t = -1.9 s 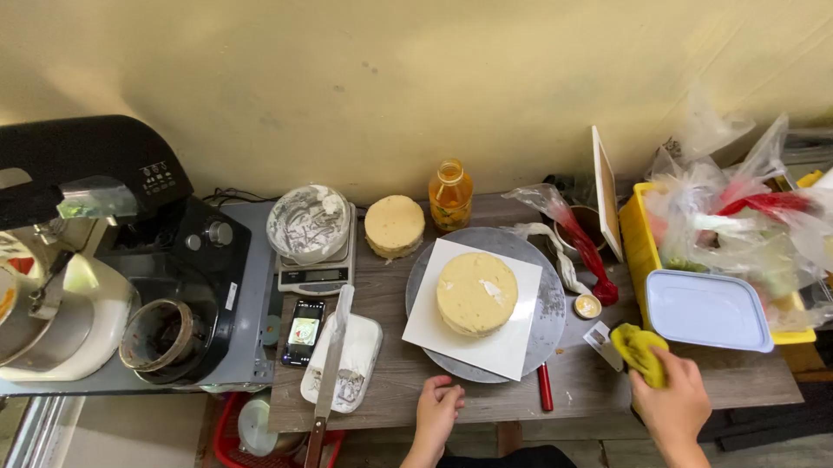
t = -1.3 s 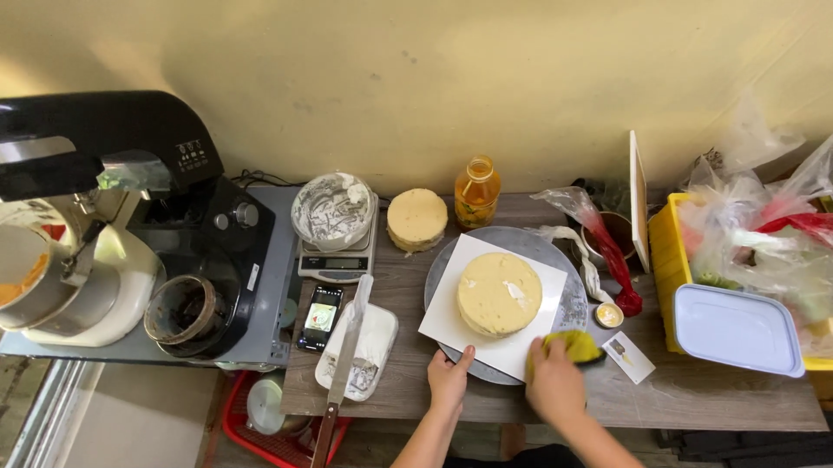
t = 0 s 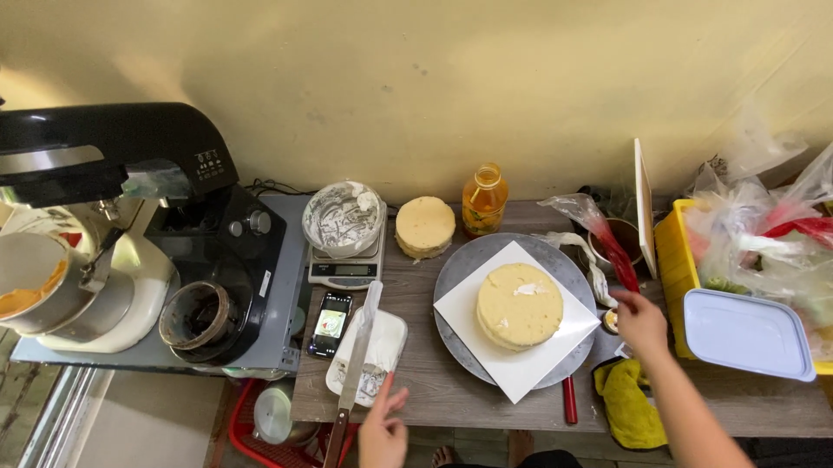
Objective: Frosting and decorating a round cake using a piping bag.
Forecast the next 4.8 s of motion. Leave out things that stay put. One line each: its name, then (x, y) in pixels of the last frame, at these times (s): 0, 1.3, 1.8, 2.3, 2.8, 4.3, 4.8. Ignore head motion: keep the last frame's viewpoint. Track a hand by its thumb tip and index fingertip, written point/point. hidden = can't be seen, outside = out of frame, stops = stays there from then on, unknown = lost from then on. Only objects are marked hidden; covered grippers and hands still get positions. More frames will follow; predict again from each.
clear piping bag with white cream: (586, 263) (424, 349) (346, 389) (339, 313) (380, 345) (307, 442) (313, 443)
long knife with wooden handle: (355, 364) (355, 364) (355, 364) (355, 364) (355, 364) (355, 364) (352, 391)
left hand: (404, 423)/(390, 376) (498, 373)/(502, 366) (409, 383)/(419, 376) (345, 372)/(359, 371) (353, 410)/(355, 376) unknown
right hand: (619, 303)/(614, 293) (490, 414)/(476, 385) (419, 402)/(407, 394) (360, 425)/(380, 341) (367, 371)/(372, 373) (321, 409)/(315, 405) (374, 413)/(409, 393)

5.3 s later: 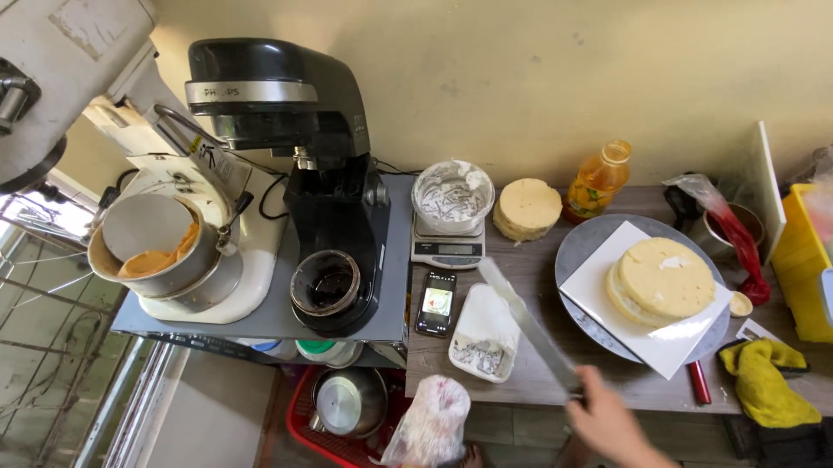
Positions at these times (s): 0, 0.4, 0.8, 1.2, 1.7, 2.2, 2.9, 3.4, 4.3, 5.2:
clear piping bag with white cream: (429, 421) (433, 389) (441, 390) (444, 391) (452, 397) (448, 406) (436, 405) (457, 397) (457, 400) (457, 391)
long knife with wooden handle: (547, 344) (559, 353) (552, 375) (570, 394) (527, 397) (542, 414) (547, 408) (555, 341) (565, 368) (548, 430)
left hand: (465, 465)/(454, 448) (460, 386)/(457, 378) (474, 374)/(458, 368) (473, 387)/(463, 367) (468, 361)/(464, 350) (470, 378)/(461, 365) (453, 368)/(454, 362) (497, 386)/(464, 359) (494, 389)/(468, 363) (506, 393)/(467, 359)
right hand: (568, 400)/(575, 373) (606, 372)/(570, 336) (587, 390)/(559, 359) (596, 403)/(575, 394) (600, 466)/(565, 435) (660, 466)/(608, 431) (649, 454)/(590, 421) (598, 355)/(562, 335) (603, 371)/(581, 361) outside/(565, 446)

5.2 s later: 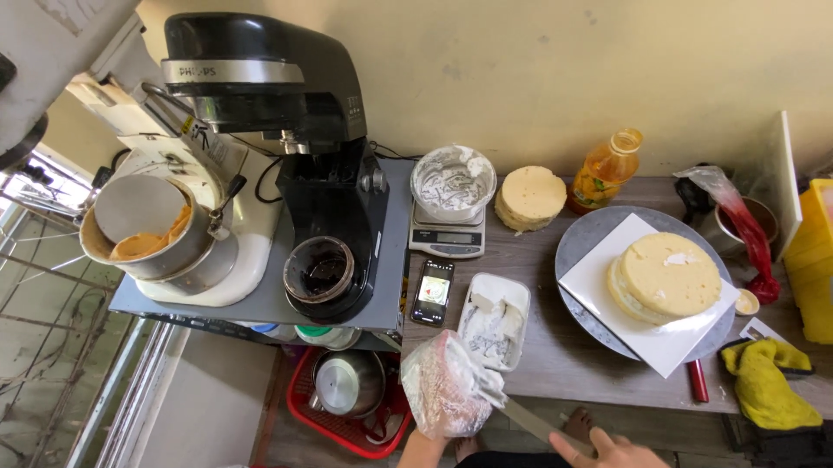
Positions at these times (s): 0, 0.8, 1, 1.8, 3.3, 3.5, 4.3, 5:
clear piping bag with white cream: (445, 383) (458, 386) (461, 387) (431, 386) hidden (482, 371) (639, 314) (572, 339)
long knife with wooden handle: (536, 424) (549, 364) (568, 394) (551, 429) (581, 317) stops
left hand: (495, 388)/(457, 351) (489, 364)/(466, 348) (492, 366)/(458, 348) (468, 402)/(420, 361) unknown
right hand: outside/(553, 439) (587, 364)/(562, 358) (597, 400)/(578, 392) outside/(577, 447) (527, 347)/(494, 341) (583, 338)/(570, 357) (562, 368)/(569, 327) (550, 360)/(533, 307)

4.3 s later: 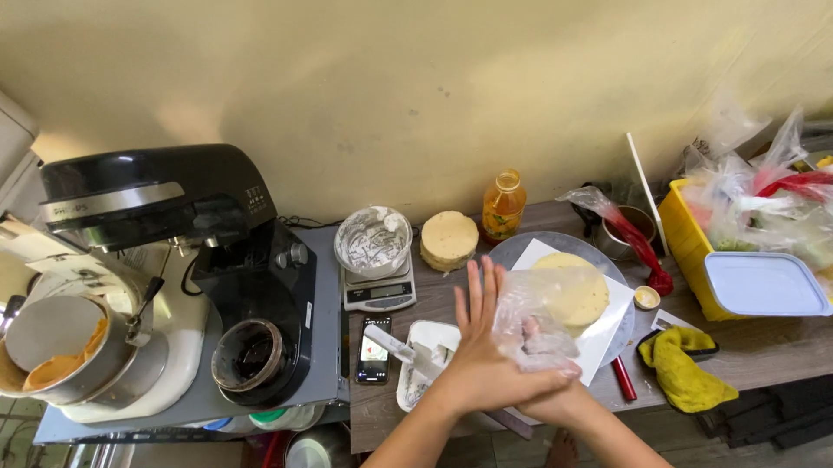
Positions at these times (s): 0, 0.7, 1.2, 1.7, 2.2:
clear piping bag with white cream: (536, 325) (471, 364) (535, 342) (535, 398) (611, 391)
left hand: (559, 360)/(509, 272) (481, 312)/(470, 318) (570, 424)/(562, 369) (521, 402)/(526, 346) (502, 412)/(498, 388)
right hand: (498, 388)/(495, 348) (464, 388)/(436, 342) (557, 325)/(541, 318) (571, 332)/(512, 348) (683, 361)/(623, 344)

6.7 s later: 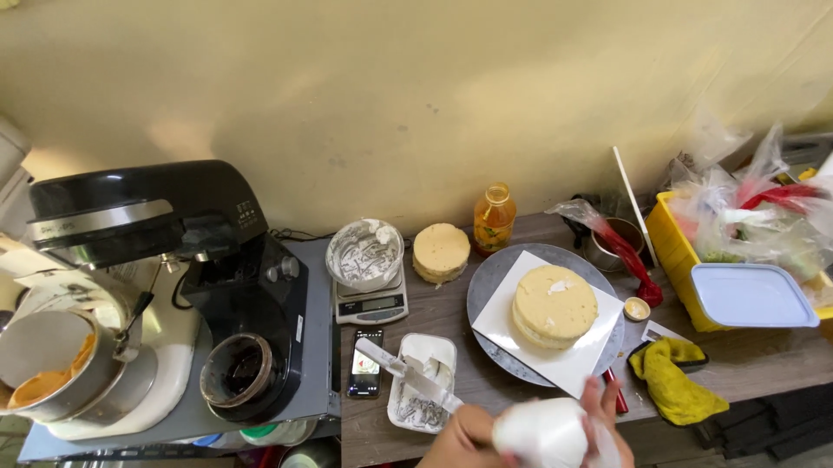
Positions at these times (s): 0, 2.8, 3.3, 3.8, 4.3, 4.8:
clear piping bag with white cream: (544, 433) (539, 433) (525, 427) (606, 416) (505, 415) (522, 410)
right hand: (576, 449)/(573, 418) (553, 403)/(551, 373) (539, 421)/(532, 386) (647, 394)/(622, 381) (510, 429)/(496, 402) (563, 374)/(532, 387)

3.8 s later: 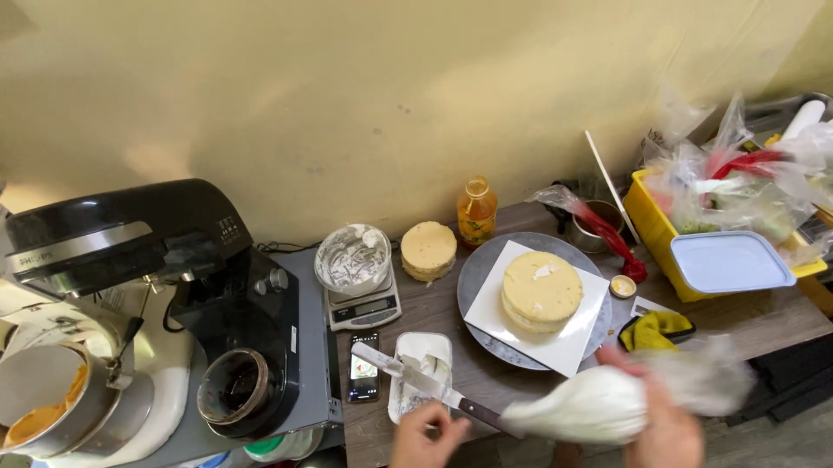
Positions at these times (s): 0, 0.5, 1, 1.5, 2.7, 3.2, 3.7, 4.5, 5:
clear piping bag with white cream: (599, 404) (500, 416) (518, 408) (535, 422) (630, 375) (652, 364) (678, 323) (631, 331) (621, 347)
large round layered sponge cake: (541, 291) (541, 291) (541, 291) (541, 291) (541, 291) (541, 291) (541, 291) (517, 308) (513, 305)
right hand: (636, 378)/(611, 368) (507, 429)/(491, 404) (555, 367)/(526, 383) (564, 373)/(525, 365) (653, 329)/(600, 335) (655, 369)/(621, 334) (686, 296)/(673, 299) (627, 303)/(623, 303) (612, 322)/(608, 320)

